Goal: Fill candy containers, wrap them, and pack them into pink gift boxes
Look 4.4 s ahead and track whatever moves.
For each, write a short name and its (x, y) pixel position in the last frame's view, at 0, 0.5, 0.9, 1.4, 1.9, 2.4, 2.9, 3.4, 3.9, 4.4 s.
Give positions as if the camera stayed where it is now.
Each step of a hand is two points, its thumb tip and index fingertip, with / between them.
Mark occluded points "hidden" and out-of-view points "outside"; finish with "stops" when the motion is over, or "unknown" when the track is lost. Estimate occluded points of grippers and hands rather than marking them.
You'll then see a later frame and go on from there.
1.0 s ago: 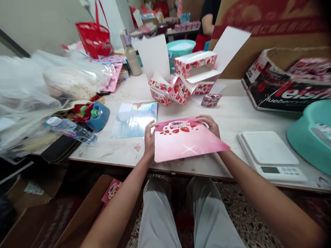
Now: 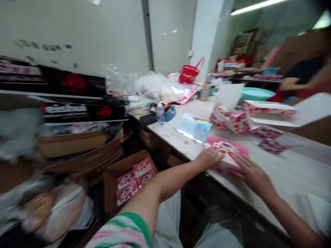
right hand: (231, 171)/(230, 157) (238, 175)/(244, 164) (246, 173)/(249, 174) (248, 167)/(252, 165) (249, 166)/(251, 163) (249, 168)/(251, 166) (248, 171)/(252, 172) (252, 162)/(253, 166) (250, 164)/(253, 167) (243, 169)/(246, 167)

